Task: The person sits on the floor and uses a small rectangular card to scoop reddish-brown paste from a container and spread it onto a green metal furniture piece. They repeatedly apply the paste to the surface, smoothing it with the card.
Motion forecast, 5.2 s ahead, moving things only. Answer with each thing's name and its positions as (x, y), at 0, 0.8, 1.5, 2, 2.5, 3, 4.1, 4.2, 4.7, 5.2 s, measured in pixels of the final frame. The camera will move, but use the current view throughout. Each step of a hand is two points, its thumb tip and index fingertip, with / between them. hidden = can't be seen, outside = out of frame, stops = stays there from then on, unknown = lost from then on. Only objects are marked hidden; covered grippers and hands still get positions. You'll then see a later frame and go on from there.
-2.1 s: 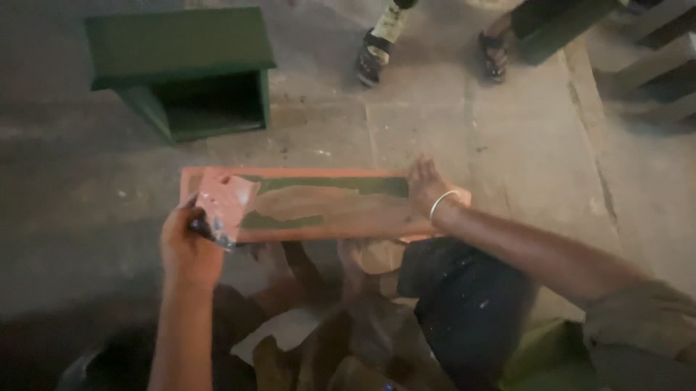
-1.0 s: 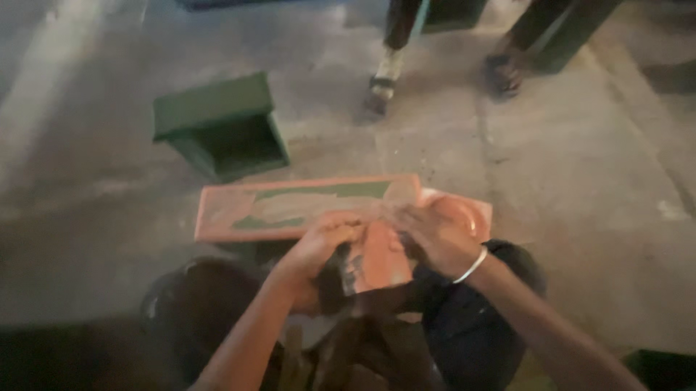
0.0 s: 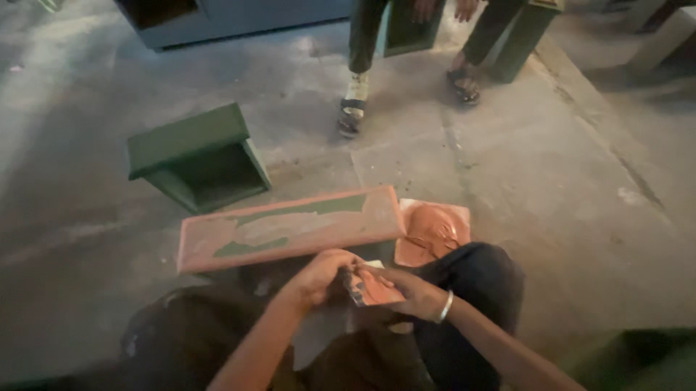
small rectangular metal scraper card: (375, 285) (357, 240) (369, 253) (367, 257) (363, 259) (346, 261) (354, 270) (350, 273) (352, 266) (369, 262)
left hand: (350, 260)/(362, 268) (331, 224)/(337, 225) (350, 232)/(369, 224) (344, 230)/(363, 221) (338, 229)/(356, 218) (329, 241)/(343, 230) (336, 250)/(349, 244) (332, 248)/(344, 242) (333, 248)/(346, 248) (345, 241)/(356, 244)
right hand: (379, 306)/(361, 263) (381, 283)/(357, 268) (400, 258)/(375, 217) (395, 241)/(383, 192) (394, 261)/(379, 208) (389, 271)/(367, 233) (393, 251)/(371, 229) (387, 255)/(368, 229) (410, 220)/(413, 198) (402, 258)/(373, 246)

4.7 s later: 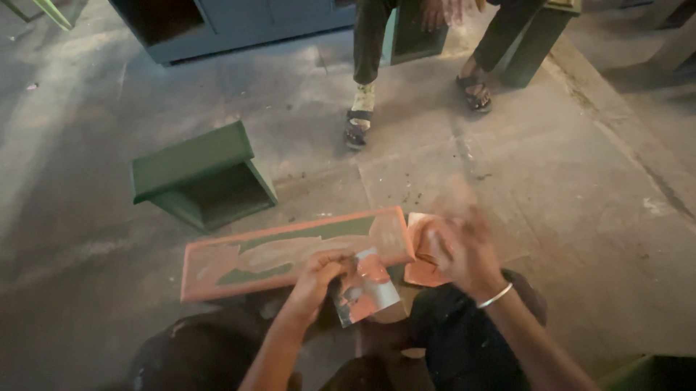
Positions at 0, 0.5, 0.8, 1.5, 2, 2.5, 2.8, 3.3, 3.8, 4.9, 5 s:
small rectangular metal scraper card: (364, 287) (381, 281) (377, 271) (352, 244) (344, 241) (351, 242) (351, 244) (366, 256) (377, 282) (150, 307) (144, 302)
left hand: (344, 268)/(357, 267) (356, 259)/(368, 262) (354, 256)/(362, 255) (330, 243)/(336, 233) (322, 243)/(327, 233) (326, 244)/(332, 233) (327, 247)/(335, 235) (343, 251)/(349, 245) (355, 264)/(365, 265) (129, 328)/(134, 311) (123, 329)/(127, 312)
right hand: (425, 240)/(428, 218) (417, 281)/(387, 270) (427, 254)/(413, 244) (426, 264)/(411, 249) (429, 251)/(412, 236) (424, 250)/(409, 235) (423, 242)/(408, 230) (423, 249)/(406, 235) (418, 259)/(379, 244) (227, 279)/(204, 278) (230, 282)/(207, 282)

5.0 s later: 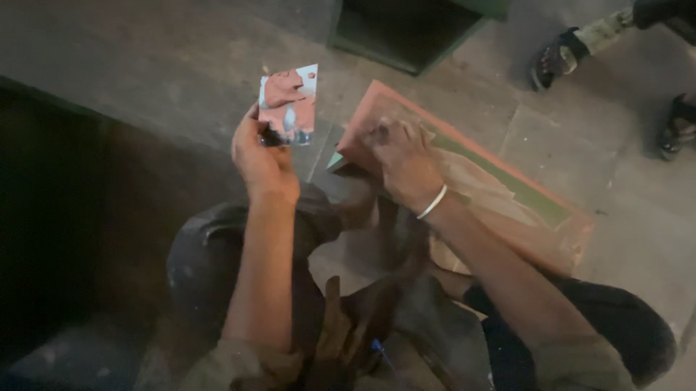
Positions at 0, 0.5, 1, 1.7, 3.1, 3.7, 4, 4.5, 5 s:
small rectangular metal scraper card: (288, 105) (290, 110) (330, 131) (311, 113) (466, 283) (529, 317) (532, 323) (568, 385) (542, 376)
left hand: (254, 120)/(262, 100) (261, 126)/(266, 101) (298, 125)/(305, 108) (279, 119)/(286, 97) (460, 253)/(479, 245) (521, 289)/(535, 283) (526, 290)/(536, 284) (572, 348)/(582, 356) (547, 342)/(550, 351)
right hand: (390, 161)/(367, 140) (394, 146)/(372, 124) (385, 148)/(372, 104) (395, 126)/(378, 96) (559, 340)/(556, 313) (680, 380)/outside outside outside outside/(611, 385)

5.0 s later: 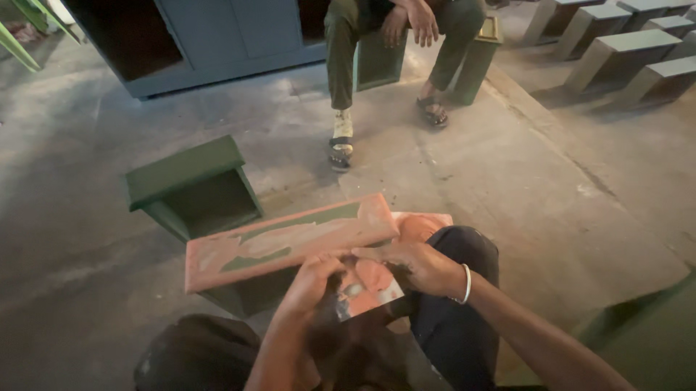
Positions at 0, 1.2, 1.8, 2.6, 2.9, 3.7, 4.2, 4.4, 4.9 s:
small rectangular metal scraper card: (367, 286) (366, 266) (356, 260) (310, 250) (278, 239) (345, 270) (332, 265) (321, 256) (329, 256)
left hand: (341, 265)/(353, 269) (339, 242)/(354, 240) (330, 241)/(343, 233) (280, 240)/(291, 229) (261, 239)/(263, 224) (320, 253)/(326, 245) (311, 250)/(321, 242) (300, 247)/(310, 238) (308, 245)/(320, 237)
right hand: (387, 270)/(357, 251) (380, 264)/(359, 218) (381, 245)/(364, 211) (350, 203)/(348, 162) (348, 171)/(326, 170) (358, 237)/(340, 207) (357, 259)/(338, 231) (351, 252)/(336, 219) (360, 218)/(346, 207)

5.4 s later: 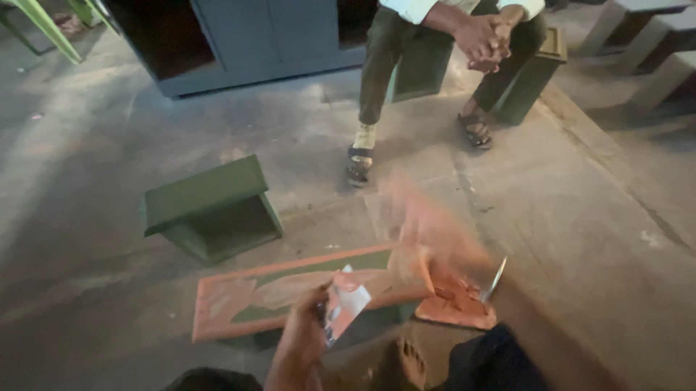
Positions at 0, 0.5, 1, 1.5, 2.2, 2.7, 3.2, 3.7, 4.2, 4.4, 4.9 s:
small rectangular metal scraper card: (345, 304) (357, 309) (339, 287) (338, 295) (368, 315) (349, 309) (347, 330) (332, 314) (348, 318) (362, 327) (365, 313)
left hand: (323, 294)/(336, 278) (332, 299)/(343, 287) (316, 275)/(334, 263) (321, 281)/(337, 271) (341, 298)/(355, 286) (319, 299)/(326, 290) (326, 309)/(341, 300) (300, 294)/(309, 287) (318, 290)/(331, 281) (342, 302)/(360, 298) (343, 284)/(359, 279)
right hand: (400, 210)/(380, 175) outside (512, 139)/(430, 125) (412, 218)/(380, 197) (452, 217)/(416, 217) (383, 296)/(371, 264) (378, 297)/(363, 272) (370, 301)/(361, 274) (393, 277)/(377, 261) (390, 310)/(363, 287) (412, 310)/(387, 280)

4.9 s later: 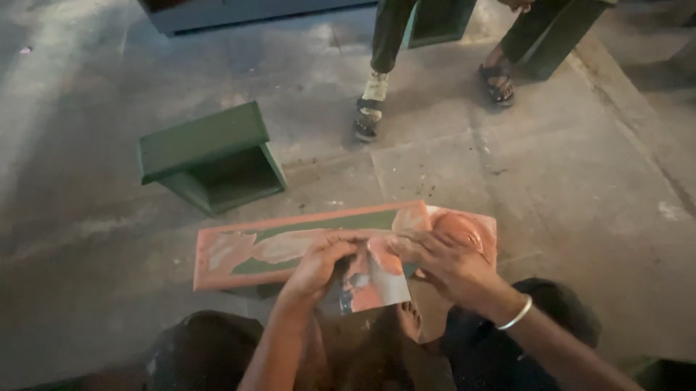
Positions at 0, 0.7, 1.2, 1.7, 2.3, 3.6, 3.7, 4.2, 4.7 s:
small rectangular metal scraper card: (373, 277) (383, 283) (369, 259) (377, 279) (398, 247) (478, 255) (470, 263) (484, 217) (410, 212)
green metal drawer with paste-coated front: (315, 245) (315, 245) (315, 245) (315, 245) (315, 245) (315, 245) (315, 245) (308, 257) (304, 259)
left hand: (353, 247)/(370, 243) (364, 256)/(375, 260) (344, 243)/(353, 242) (360, 247)/(369, 253) (372, 224)/(389, 216) (445, 305)/(447, 303) (429, 303)/(434, 302) (314, 288)/(330, 273) (303, 267)/(315, 258)
right hand: (422, 278)/(399, 246) (404, 278)/(377, 244) (410, 303)/(385, 278) (422, 293)/(399, 248) (431, 277)/(422, 215) (475, 271)/(472, 257) (472, 274)/(468, 258) (493, 221)/(494, 224) (425, 213)/(418, 215)

